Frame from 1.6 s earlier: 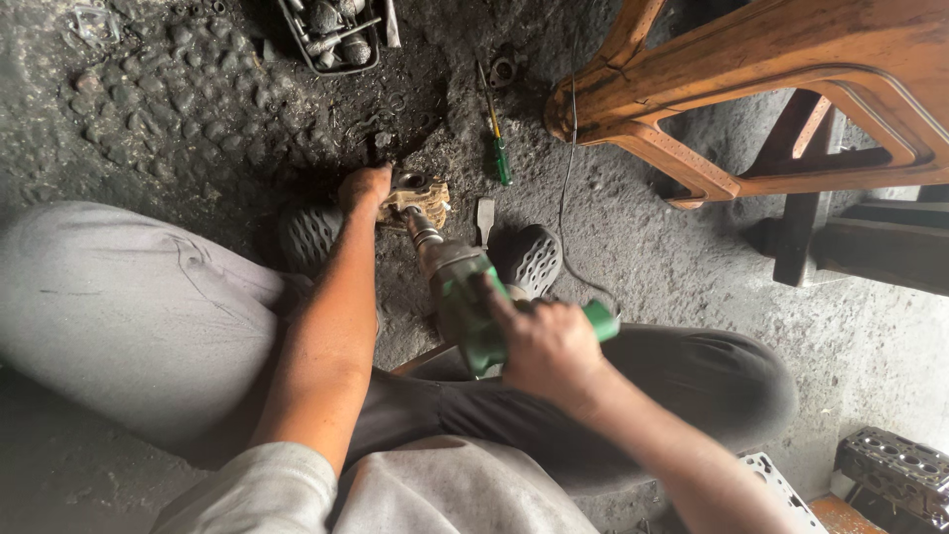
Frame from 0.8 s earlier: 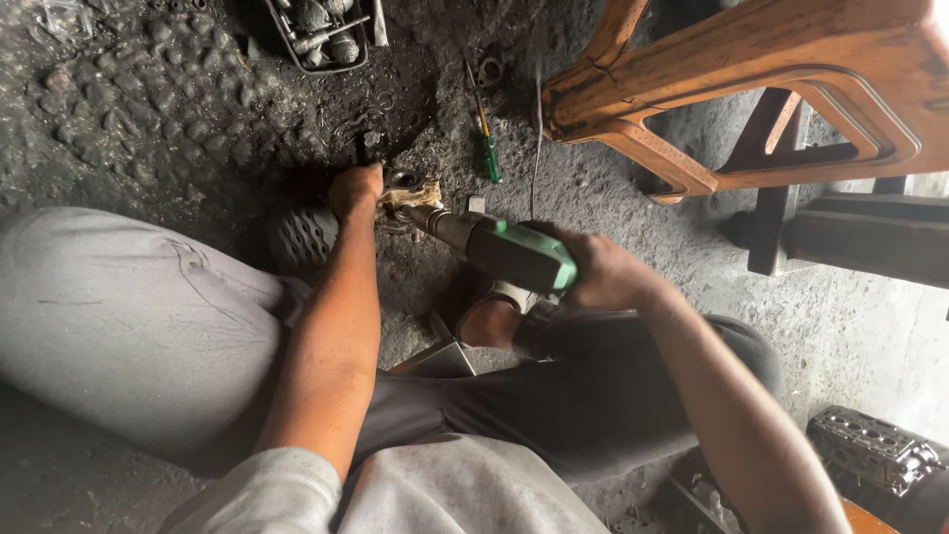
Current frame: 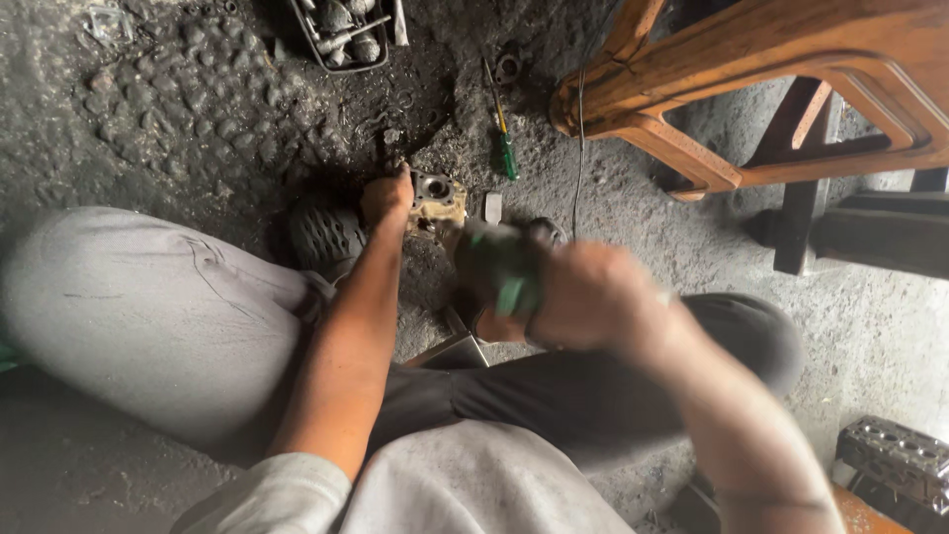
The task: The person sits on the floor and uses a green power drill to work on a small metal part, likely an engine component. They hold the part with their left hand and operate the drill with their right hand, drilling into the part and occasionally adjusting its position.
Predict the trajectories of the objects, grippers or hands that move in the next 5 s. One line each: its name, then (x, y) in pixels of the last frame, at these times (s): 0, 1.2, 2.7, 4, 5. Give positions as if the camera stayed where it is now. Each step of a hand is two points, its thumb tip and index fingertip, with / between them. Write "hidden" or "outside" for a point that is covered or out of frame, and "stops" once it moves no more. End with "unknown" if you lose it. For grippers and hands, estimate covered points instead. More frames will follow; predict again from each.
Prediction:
green power drill: (501, 270) (504, 294) (458, 316) (653, 281) (760, 294)
small engine cylinder head: (436, 203) (423, 200) (424, 195) (434, 173) (634, 280)
left hand: (404, 166)/(402, 203) (398, 158)/(384, 185) (402, 163)/(388, 187) (440, 199)/(394, 186) (607, 324)/(579, 232)
right hand: (521, 322)/(577, 295) (548, 345)/(542, 266) (478, 378)/(474, 298) (685, 304)/(657, 243) (662, 304)/(668, 280)

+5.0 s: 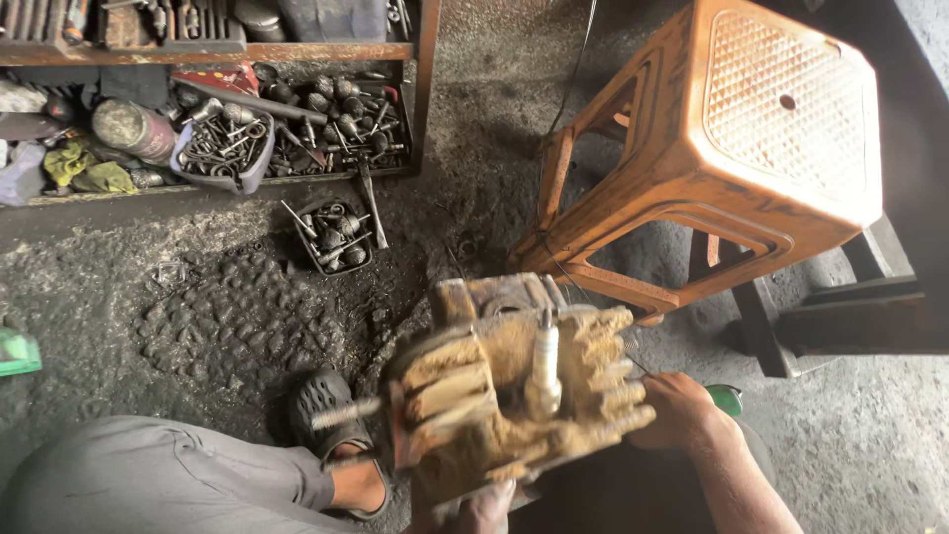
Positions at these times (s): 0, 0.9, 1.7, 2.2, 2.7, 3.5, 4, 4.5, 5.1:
green power drill: (718, 400) (606, 402) (605, 406) (606, 404) (602, 398) (603, 403) (602, 405) (595, 401) (554, 398)
small engine cylinder head: (512, 386) (441, 363) (436, 326) (427, 298) (438, 283) (443, 287) (432, 297) (432, 356) (427, 356)
left hand: (498, 429)/(458, 353) (483, 454)/(440, 388) (415, 375)/(428, 344) (429, 341)/(417, 316) (412, 362)/(423, 326) (423, 323)/(451, 303) (425, 307)/(439, 293) (431, 362)/(439, 351) (490, 341)/(505, 365)
right hand: (631, 428)/(632, 402) (649, 426)/(606, 368) (654, 432)/(607, 368) (653, 428)/(611, 369) (648, 423)/(603, 362) (651, 426)/(606, 366) (651, 427)/(608, 369) (645, 426)/(603, 370) (611, 427)/(568, 379)

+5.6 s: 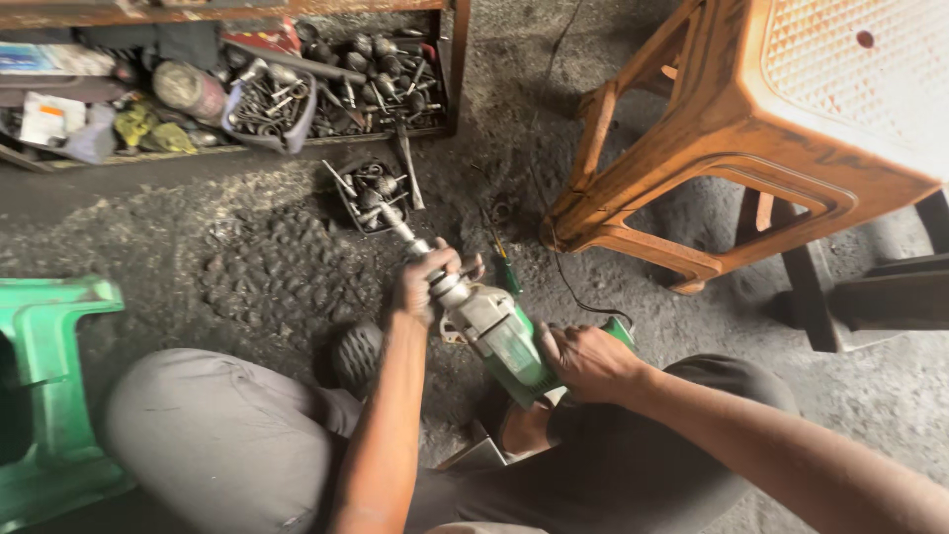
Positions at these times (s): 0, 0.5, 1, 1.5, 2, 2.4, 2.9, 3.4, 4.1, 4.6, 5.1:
green power drill: (501, 338) (492, 334) (550, 360) (572, 370) (566, 363) (562, 362) (558, 386) stops
small grinding stone bit: (391, 217) (393, 220) (423, 238) hidden hidden hidden hidden hidden hidden hidden hidden
large round grinding stone bit: hidden hidden hidden hidden hidden (403, 201) (495, 280) (495, 293) (505, 293) (513, 294) (516, 297)
left hand: (449, 251)/(446, 249) (430, 244)/(435, 256) (438, 243)/(445, 257) (362, 188)/(349, 185) (401, 188)/(390, 165) (423, 203)/(398, 189) (514, 289)/(498, 265) (520, 295)/(519, 290) (517, 277)/(523, 292) (516, 273)/(532, 290) (541, 300)/(538, 309)
right hand: (565, 370)/(542, 319) (569, 388)/(536, 331) (592, 383)/(587, 359) (611, 397)/(616, 380) (603, 394)/(608, 370) (602, 402)/(595, 368) (605, 421)/(593, 389) stops

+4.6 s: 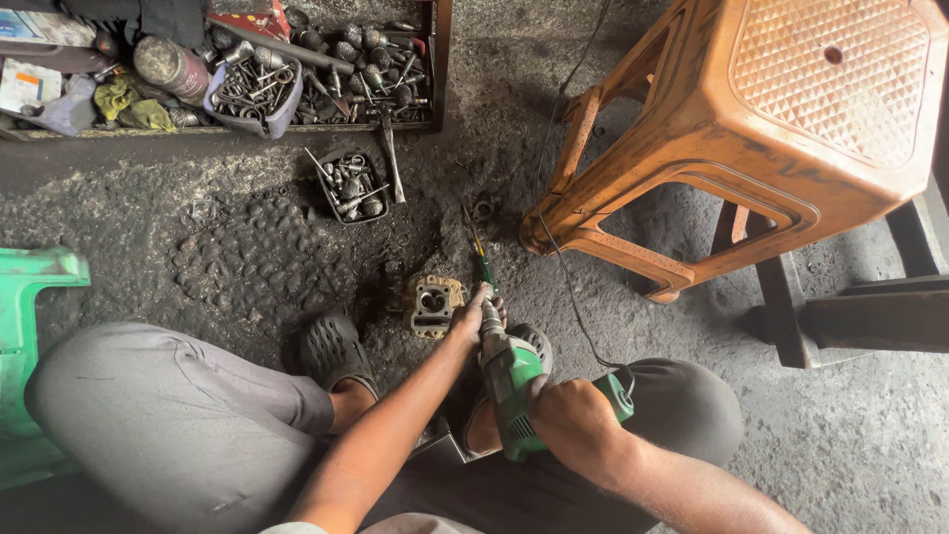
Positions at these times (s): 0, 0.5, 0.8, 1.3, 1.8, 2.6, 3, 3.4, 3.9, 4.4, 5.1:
green power drill: (515, 386) (516, 390) (516, 388) (516, 392) (544, 386) (541, 393) (535, 397) (484, 455) (464, 420) (475, 380) (474, 295)
large round grinding stone bit: (483, 291) (485, 295) (487, 296) (488, 296) (547, 310) (538, 319) (528, 322) (429, 351) (404, 333) (408, 308) (397, 303)
left hand: (487, 270)/(503, 288) (510, 299)/(507, 307) (520, 316)/(520, 321) (519, 325)/(517, 327) (454, 340)/(453, 266) (475, 311)/(410, 286) (440, 299)/(401, 297) (459, 354)/(472, 373) (451, 356)/(458, 360) (451, 331)/(457, 343) (441, 308)/(444, 305)
right hand: (557, 418)/(548, 387) (557, 421)/(547, 382) (556, 422)/(547, 384) (559, 429)/(555, 412) (578, 436)/(574, 388) (580, 430)/(571, 398) (578, 430)/(568, 398) (553, 508)/(515, 439) (502, 465)/(472, 396) (498, 373)/(466, 340) (483, 262)/(439, 279)

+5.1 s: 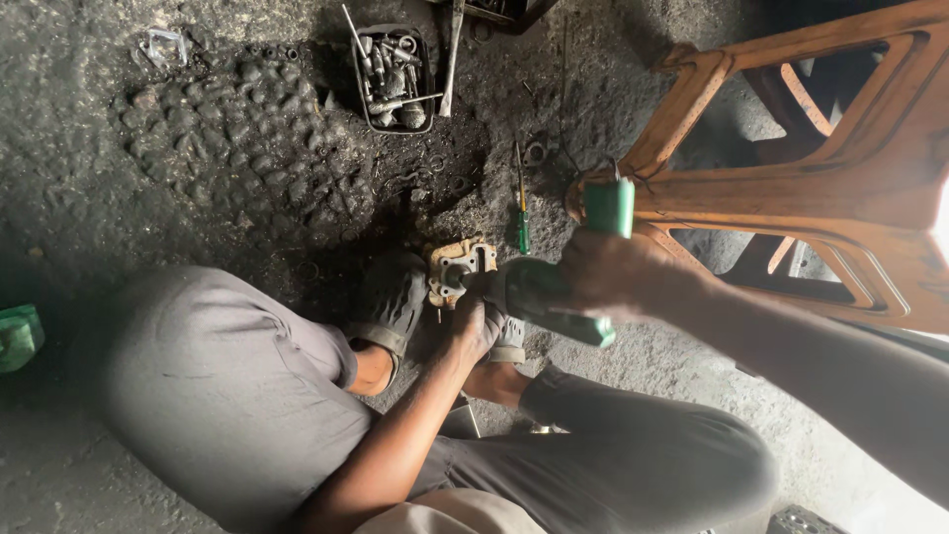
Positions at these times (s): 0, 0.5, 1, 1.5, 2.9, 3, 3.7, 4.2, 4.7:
green power drill: (546, 294) (512, 345) (491, 346) (496, 384) (511, 380) (504, 381) (500, 379) (506, 381) (507, 404)
large round grinding stone bit: (455, 276) (455, 270) (454, 271) (457, 274) (474, 267) (457, 267) (452, 268) (467, 268) (454, 302)
left hand: (484, 276)/(489, 274) (483, 289)/(477, 293) (479, 290)/(475, 297) (494, 306)/(494, 309) (504, 296)/(500, 299) (491, 294)/(487, 299) (485, 294)/(476, 293) (497, 295)/(485, 292) (488, 320)/(484, 325)
right hand: (591, 288)/(537, 291) (541, 365)/(508, 331) (519, 369)/(499, 333) (517, 429)/(511, 367) (544, 448)/(543, 364) (543, 448)/(534, 363) (541, 446)/(530, 366) (543, 450)/(535, 367) (548, 481)/(531, 389)

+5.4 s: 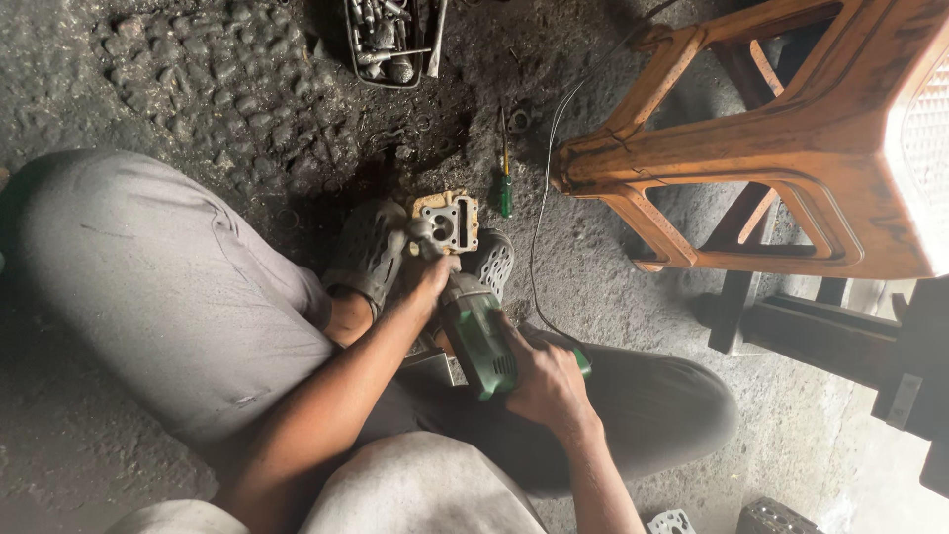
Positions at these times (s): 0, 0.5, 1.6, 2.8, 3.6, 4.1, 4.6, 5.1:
green power drill: (477, 335) (474, 333) (479, 346) (468, 356) (472, 357) (476, 352) (475, 347) (478, 342)
large round grinding stone bit: (420, 230) (417, 228) (443, 234) (440, 236) (455, 234) (454, 231) (448, 225) (452, 220)
left hand: (464, 258)/(455, 260) (460, 250)/(449, 250) (474, 271)/(470, 280) (464, 282)/(460, 288) (476, 280)/(472, 289) (479, 276)/(479, 282) (476, 271)/(470, 275) (480, 263)/(478, 271)
right hand: (519, 391)/(499, 305) (512, 389)/(496, 305) (500, 400)/(506, 319) (474, 416)/(492, 334) (468, 419)/(495, 332) (489, 408)/(502, 324) (492, 403)/(497, 319) (496, 395)/(500, 315)

